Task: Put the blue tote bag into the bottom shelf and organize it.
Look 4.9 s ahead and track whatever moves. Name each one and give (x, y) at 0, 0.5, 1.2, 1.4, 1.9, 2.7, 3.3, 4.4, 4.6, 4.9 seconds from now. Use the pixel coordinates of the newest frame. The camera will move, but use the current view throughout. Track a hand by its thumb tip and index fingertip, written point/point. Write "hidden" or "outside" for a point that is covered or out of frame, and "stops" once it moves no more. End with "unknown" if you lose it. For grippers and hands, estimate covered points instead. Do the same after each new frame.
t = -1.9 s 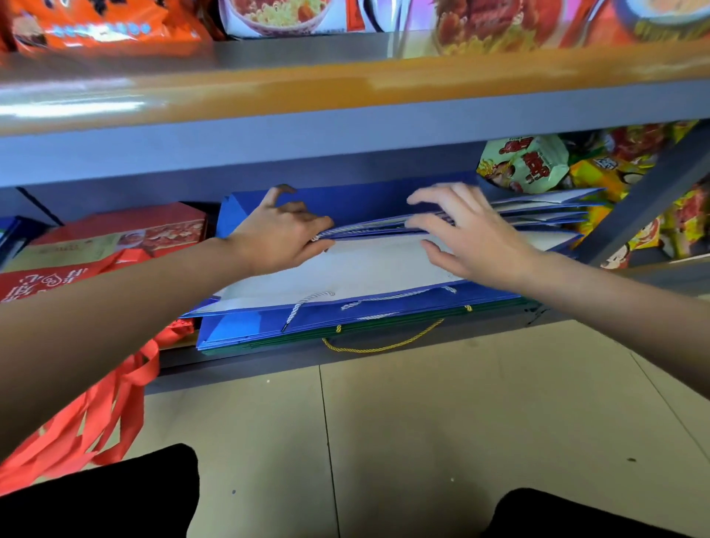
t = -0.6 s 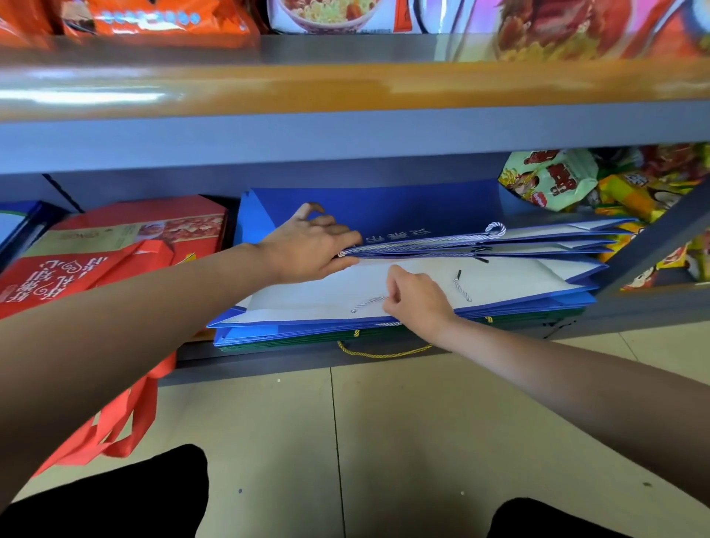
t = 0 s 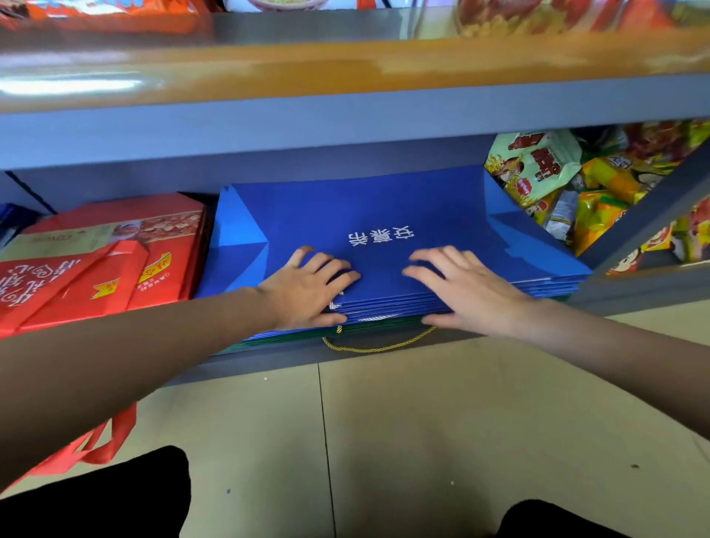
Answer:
left hand: (350, 313)/(350, 273) (365, 312)/(360, 257) (351, 317)/(355, 276) (360, 315)/(357, 275) (362, 310)/(359, 267) (348, 322)/(353, 276) (343, 325)/(344, 278) (331, 271)/(347, 270) (326, 264)/(352, 251) (365, 272)/(353, 274)
right hand: (419, 312)/(405, 267) (439, 293)/(418, 252) (425, 299)/(410, 250) (424, 299)/(405, 250) (428, 281)/(409, 235) (438, 308)/(420, 259) (389, 306)/(381, 261) (351, 276)/(363, 267) (376, 267)/(397, 259) (381, 271)/(393, 259)

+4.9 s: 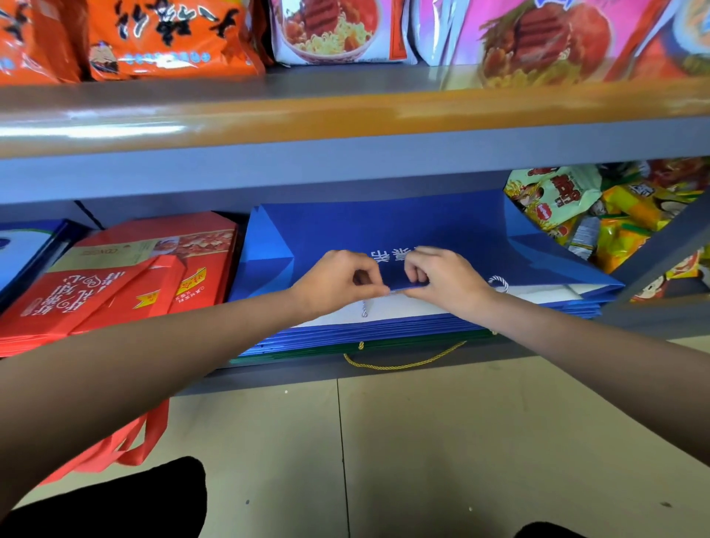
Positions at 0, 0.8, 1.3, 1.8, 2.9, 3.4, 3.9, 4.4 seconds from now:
stack of blue paper tote bags: (395, 254) (405, 255) (406, 259) (407, 255) (405, 249) (408, 246) (403, 251) (405, 245)
stack of green paper tote bags: (399, 343) (399, 343) (399, 343) (399, 343) (406, 319) (414, 320) (407, 330) (403, 327)
left hand: (388, 292)/(376, 293) (374, 329)/(361, 319) (361, 351)/(375, 282) (361, 339)/(377, 275) (354, 316)/(373, 263) (380, 312)/(378, 266) (337, 341)/(376, 274) (337, 308)/(347, 274)
right hand: (402, 291)/(415, 279) (489, 318)/(485, 303) (468, 342)/(443, 270) (474, 318)/(454, 260) (476, 297)/(457, 247) (476, 291)/(460, 243) (474, 307)/(455, 258) (449, 313)/(445, 259)

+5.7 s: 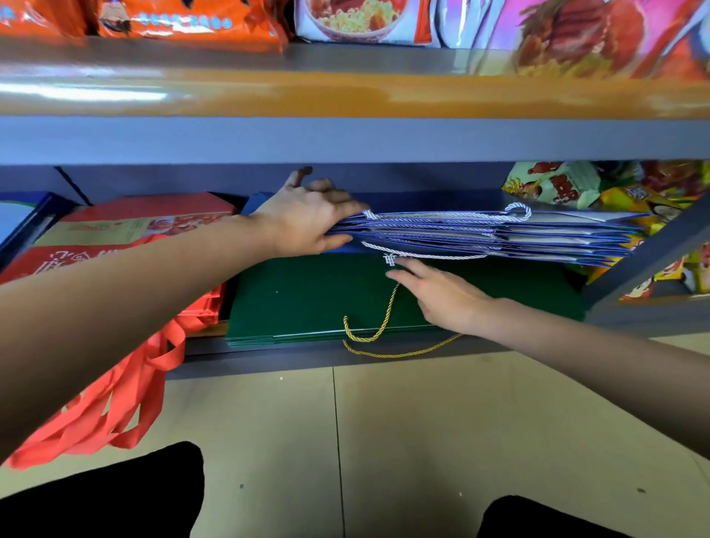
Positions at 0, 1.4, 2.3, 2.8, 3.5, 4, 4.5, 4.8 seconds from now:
stack of blue paper tote bags: (427, 222) (424, 233) (404, 247) (408, 247) (414, 247) (409, 248) (414, 224) (418, 208)
stack of green paper tote bags: (399, 294) (403, 333) (403, 333) (403, 333) (403, 333) (403, 333) (414, 269) (420, 234)
left hand: (349, 235)/(365, 199) (351, 257)/(369, 224) (345, 339)/(363, 270) (373, 325)/(378, 286) (367, 279)/(366, 275) (355, 351)/(371, 276) (341, 280)/(357, 229) (336, 242)/(335, 193)
right hand: (425, 293)/(386, 265) (372, 370)/(375, 312) (465, 333)/(428, 274) (468, 331)/(449, 260) (503, 266)/(493, 254) (464, 348)/(441, 275) (483, 273)/(479, 214) (491, 258)/(488, 177)

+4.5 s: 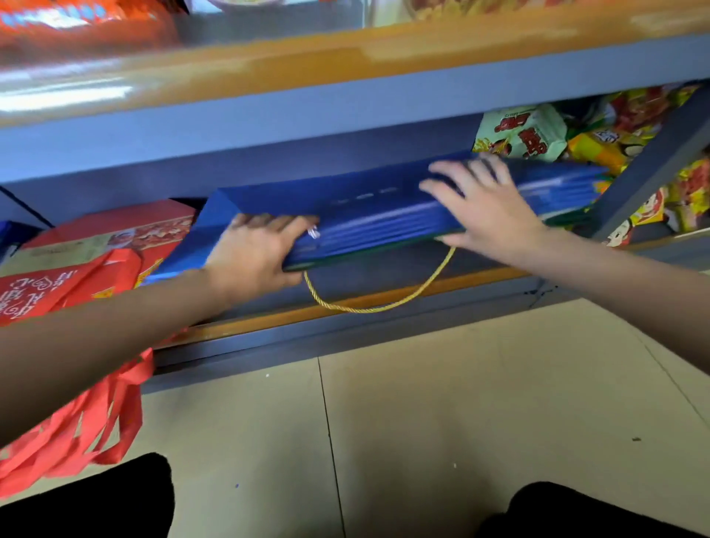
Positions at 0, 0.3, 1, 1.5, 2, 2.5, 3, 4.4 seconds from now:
stack of blue paper tote bags: (366, 202) (366, 184) (365, 215) (366, 228) stops
stack of green paper tote bags: (375, 249) (373, 212) (381, 296) (382, 311) stops
left hand: (299, 270)/(309, 215) (287, 231)/(276, 180) (306, 298)/(318, 256) (340, 306)/(340, 281) (338, 304)/(331, 293) (333, 300)/(326, 296) (372, 315)/(385, 248) (443, 289)/(439, 245)
right hand: (447, 243)/(433, 182) (450, 226)/(436, 141) (473, 298)/(447, 238) (445, 298)/(423, 239) (451, 282)/(444, 265) (452, 283)/(459, 273) (489, 302)/(450, 233) (556, 285)/(549, 240)

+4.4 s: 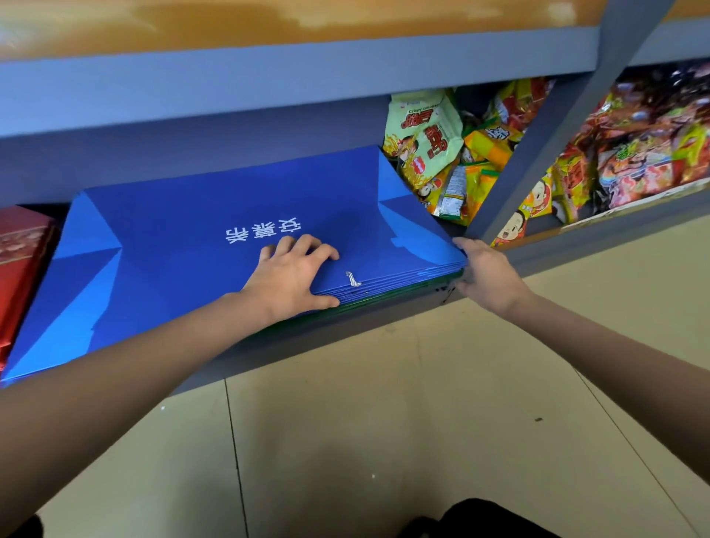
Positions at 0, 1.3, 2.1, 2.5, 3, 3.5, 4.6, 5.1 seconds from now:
stack of green paper tote bags: (349, 307) (271, 330) (284, 322) (287, 318) (288, 319) (320, 318) stops
left hand: (344, 297)/(339, 249) (90, 396)/(31, 315) (79, 393)/(27, 316) (86, 390)/(37, 312) (89, 397)/(59, 298) (143, 371)/(135, 286) (293, 315)/(282, 255) (292, 318)/(282, 258)
right hand: (457, 282)/(449, 238) (402, 308)/(398, 221) (415, 300)/(408, 219) (420, 295)/(413, 208) (419, 299)/(410, 210) (414, 298)/(412, 222) (358, 302)/(330, 250) (337, 297)/(327, 252)

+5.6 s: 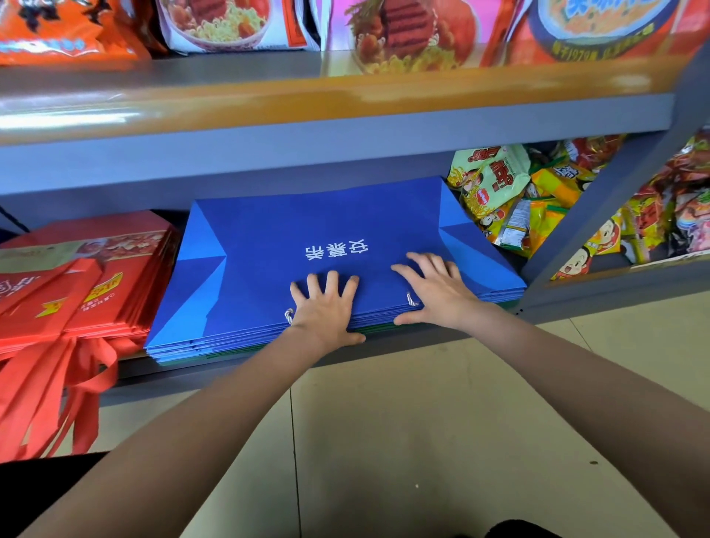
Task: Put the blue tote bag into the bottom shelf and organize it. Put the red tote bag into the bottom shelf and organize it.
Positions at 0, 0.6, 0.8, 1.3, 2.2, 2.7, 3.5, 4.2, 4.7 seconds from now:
stack of red tote bags: (58, 294) (58, 294) (58, 294) (58, 294) (28, 308) (25, 316) outside outside outside
red tote bag with gold band: (58, 280) (58, 280) (58, 280) (58, 280) (64, 290) (66, 296) (65, 291) (15, 343) outside
left hand: (366, 333)/(352, 273) (361, 333)/(357, 262) (369, 314)/(355, 258) (151, 296)/(155, 280) outside outside (57, 356)/(58, 310) outside unknown
right hand: (391, 317)/(391, 262) (406, 329)/(388, 260) (399, 314)/(380, 259) (263, 293)/(250, 251) (86, 266)/(72, 265) (57, 366)/(48, 310) (108, 307)/(109, 294) (65, 344)/(43, 308) outside

